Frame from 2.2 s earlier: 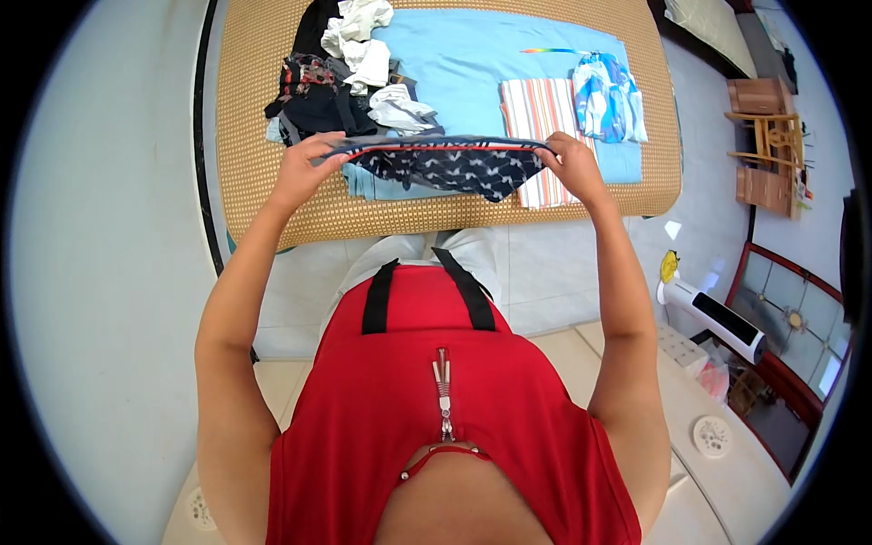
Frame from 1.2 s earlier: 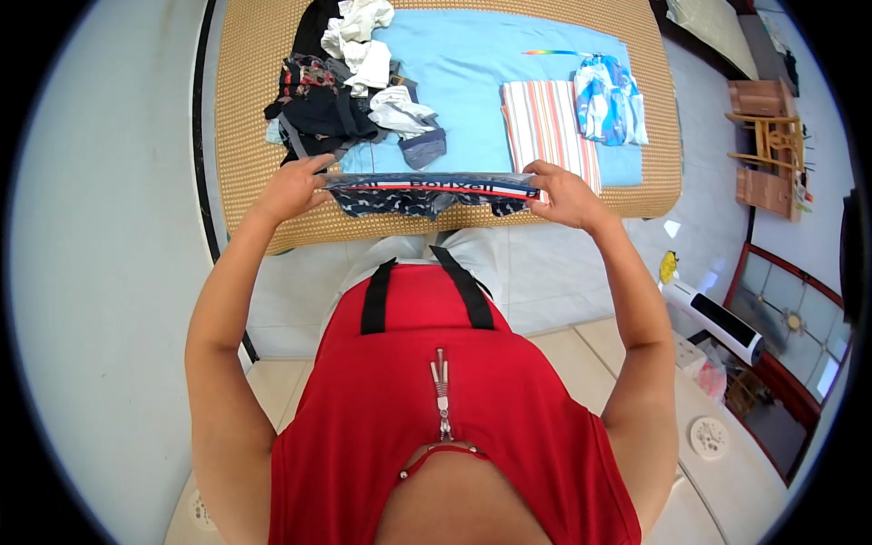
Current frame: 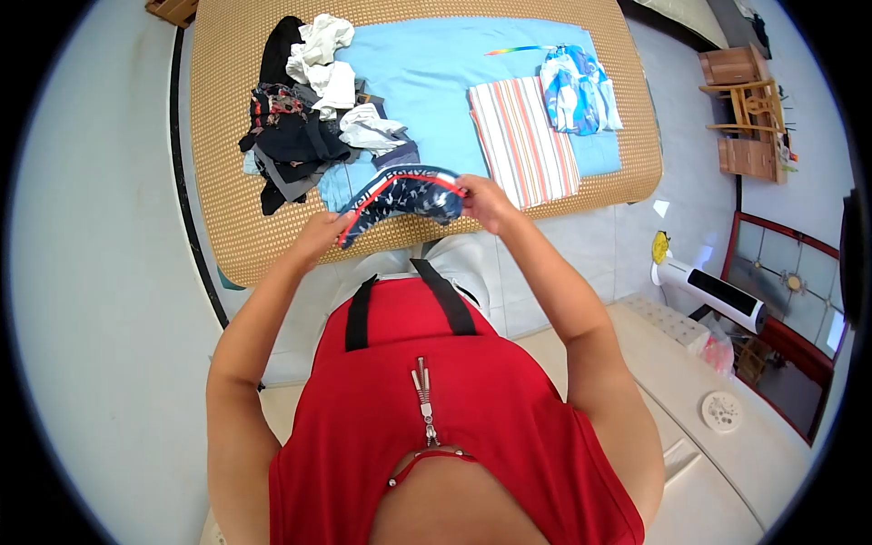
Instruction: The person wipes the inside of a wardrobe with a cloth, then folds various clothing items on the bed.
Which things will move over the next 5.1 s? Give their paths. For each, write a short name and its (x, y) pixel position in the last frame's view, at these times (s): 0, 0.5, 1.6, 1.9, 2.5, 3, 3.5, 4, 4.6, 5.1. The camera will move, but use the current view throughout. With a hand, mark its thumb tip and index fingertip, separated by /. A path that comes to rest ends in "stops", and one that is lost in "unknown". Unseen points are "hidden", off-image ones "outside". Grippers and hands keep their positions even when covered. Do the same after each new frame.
navy patterned boxer briefs: (406, 195) (400, 209) (506, 111) (514, 142) (514, 142) (512, 142) (521, 148) (529, 185) (521, 163) (532, 93)
left hand: (353, 215)/(351, 235) (403, 232)/(395, 211) (464, 175)/(469, 164) (362, 217)/(366, 215) (329, 255)/(332, 253) (362, 220)/(362, 217) (488, 166)/(486, 177) (496, 196)/(500, 205) (487, 183)/(484, 182) (508, 104)/(495, 98)
right hand: (459, 180)/(451, 186) (408, 227)/(400, 215) (573, 150)/(559, 139) (537, 214)/(533, 210) (487, 162)/(492, 150) (546, 177)/(563, 154) (543, 168)/(532, 162) (546, 187)/(533, 183) (540, 185)/(533, 187) (557, 107)/(553, 103)

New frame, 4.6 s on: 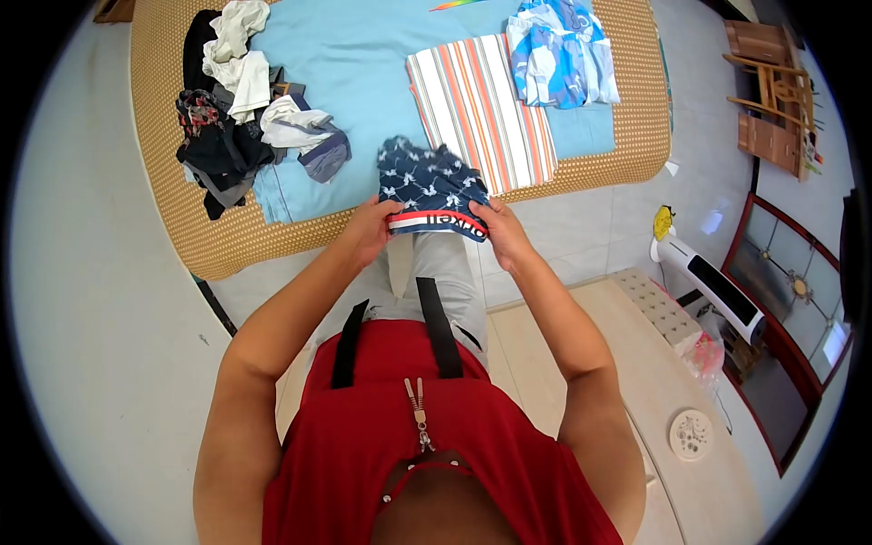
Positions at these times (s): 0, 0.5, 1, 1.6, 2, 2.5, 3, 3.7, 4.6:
navy patterned boxer briefs: (432, 187) (431, 92) (453, 112) (390, 147) stops
gray-blue boxer briefs with pale lining: (307, 135) (307, 135) (307, 135) (311, 174) (299, 223) (260, 175) (328, 249) (246, 186) (313, 240)
left hand: (401, 202)/(399, 199) (396, 113)/(387, 100) (353, 177)/(344, 158) (329, 208)/(330, 198) (244, 216)/(244, 205) (197, 224)/(213, 212) (307, 349)/(340, 341) (165, 190)/(182, 179) (268, 311)/(268, 294)
right hand: (472, 203)/(465, 203) (493, 98)/(489, 91) (508, 163)/(518, 158) (365, 217)/(363, 196) (326, 204)/(328, 200) (306, 154)/(316, 137) (262, 221)/(265, 179) (289, 199)/(270, 185) (340, 161)/(327, 150)

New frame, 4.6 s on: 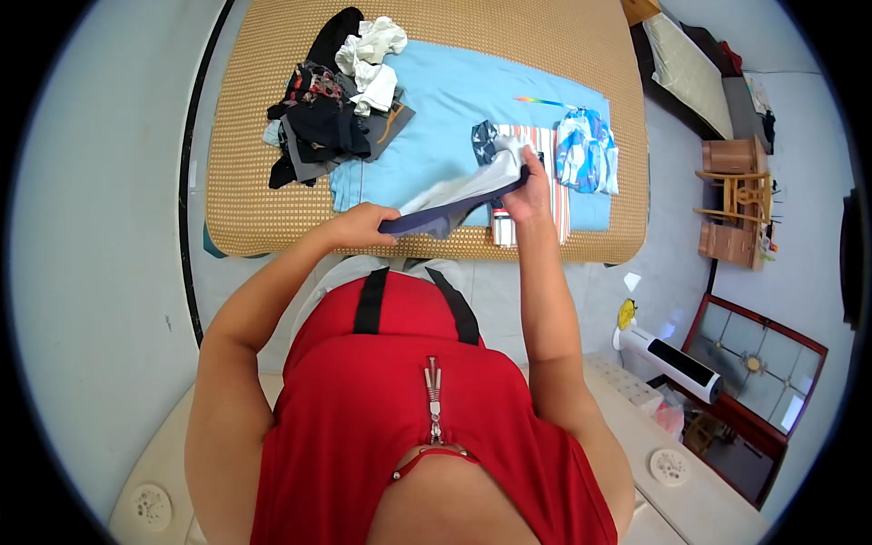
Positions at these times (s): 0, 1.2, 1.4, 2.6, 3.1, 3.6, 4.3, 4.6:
gray-blue boxer briefs with pale lining: (456, 200) (446, 182) (433, 193) (450, 190) (447, 194) (446, 181) (446, 154) (434, 196)
left hand: (393, 243)/(393, 232) (366, 213)/(362, 201) (375, 214)/(373, 190) (386, 229)/(385, 205) (422, 216)/(428, 189) (383, 151)/(393, 133) (332, 118)/(343, 82) (342, 164)/(356, 157)
right hand: (527, 148)/(510, 142) (526, 190)/(509, 161) (508, 203)/(511, 199) (529, 184)/(522, 175) (468, 179)/(457, 162) (527, 190)/(526, 172) (558, 181)/(556, 164) (530, 188)/(527, 178)

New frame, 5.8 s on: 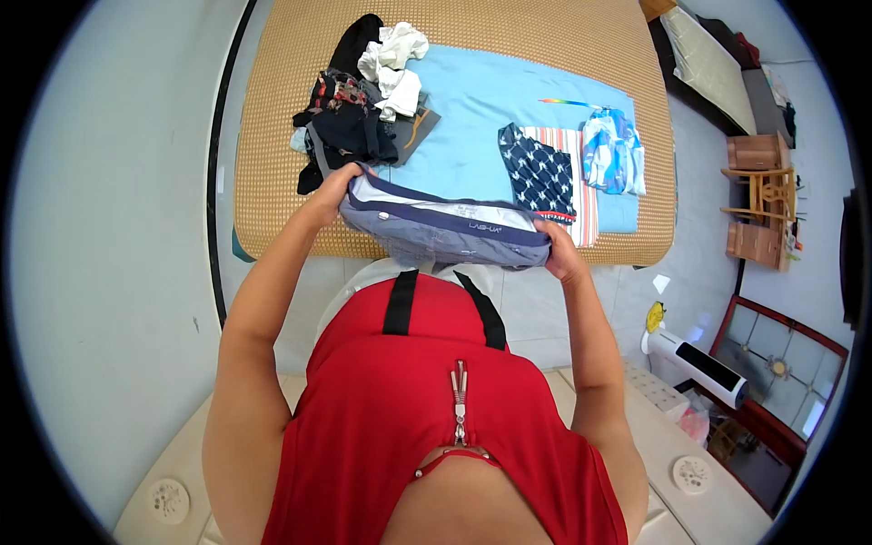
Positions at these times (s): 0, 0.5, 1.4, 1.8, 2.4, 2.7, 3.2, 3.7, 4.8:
gray-blue boxer briefs with pale lining: (444, 229) (446, 203) (473, 228) (547, 148) (546, 166) stops
white T-shirt with logo: (392, 68) (392, 68) (392, 68) (392, 68) (392, 68) (399, 65) (471, 160) (449, 191) (454, 150)
left hand: (360, 169)/(376, 177) (405, 171)/(423, 180) (446, 212)/(455, 203) (522, 170)/(533, 160) (399, 127)/(405, 117) (414, 105)/(412, 105) (478, 243)/(470, 248) (436, 155)/(459, 162) (330, 109)/(351, 102)
right hand: (537, 221)/(522, 222) (501, 199)/(473, 197) (512, 227)/(505, 215) (598, 187)/(595, 172) (530, 262)/(529, 254) (491, 261)/(487, 255) (474, 198)/(462, 203) (471, 260)/(459, 252) (557, 181)/(545, 165)

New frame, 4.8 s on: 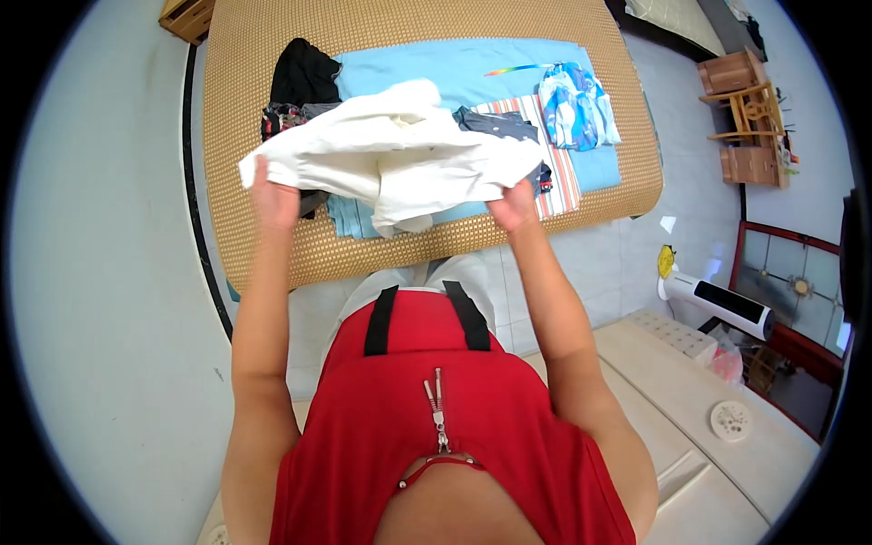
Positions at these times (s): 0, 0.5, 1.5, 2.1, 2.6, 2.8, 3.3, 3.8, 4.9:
white T-shirt with logo: (395, 154) (389, 201) (408, 245) (369, 108) (402, 224) (403, 225) (404, 225) (409, 238) (409, 224)
left hand: (259, 155)/(277, 141) (258, 187)/(271, 179) (332, 241)/(343, 243) (229, 142)/(234, 143) (326, 255)/(321, 254) (325, 259)/(319, 265) (330, 252)/(328, 250) (331, 260)/(333, 266) (328, 254)/(330, 253)
right hand: (505, 158)/(489, 145) (504, 182)/(490, 180) (485, 244)/(482, 242) (505, 128)/(507, 128) (478, 261)/(481, 252) (480, 266)/(485, 257) (483, 249)/(488, 238) (485, 259)/(482, 260) (484, 253)/(483, 253)

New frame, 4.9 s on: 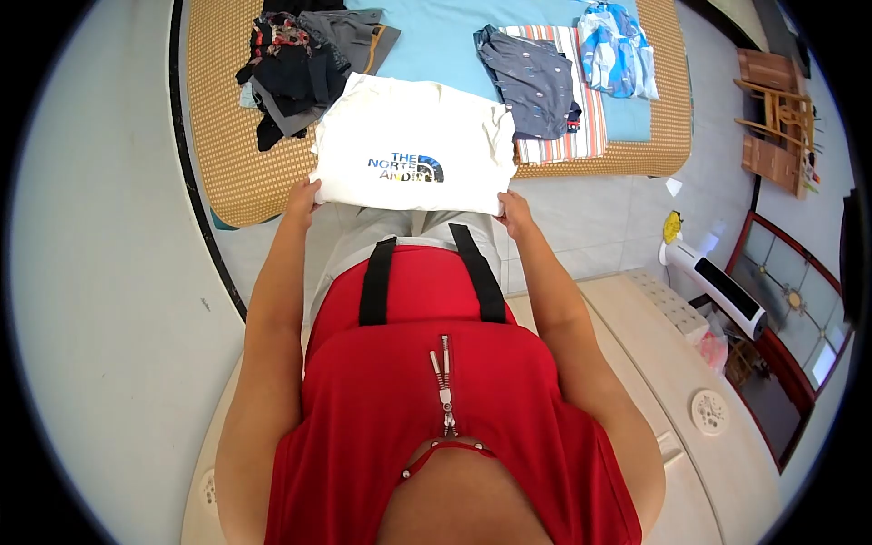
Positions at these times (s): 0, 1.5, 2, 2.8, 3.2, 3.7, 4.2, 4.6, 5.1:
white T-shirt with logo: (414, 147) (413, 148) (419, 130) outside outside stops
black underwear: (301, 76) (301, 76) (301, 76) (301, 76) (301, 76) (294, 72) (368, 102) (414, 142) (383, 159)
black floral garment: (277, 34) (277, 34) (277, 34) (277, 34) (277, 34) (277, 34) (319, 62) (361, 88) (353, 85)
left hand: (319, 179)/(321, 178) (316, 173)/(318, 171) (391, 112)/(396, 102) (377, 129)/(388, 122) (320, 117)/(322, 112) (327, 86)/(333, 83) (391, 145)/(408, 147) (371, 158)/(358, 122) (383, 148)/(359, 96)
right hand: (498, 190)/(496, 188) (496, 185)/(495, 188) (466, 165)/(458, 148) outside (521, 50)/(515, 60) (428, 165)/(422, 165) (399, 98)/(385, 119) (420, 136)/(421, 133) (388, 142)/(386, 137)

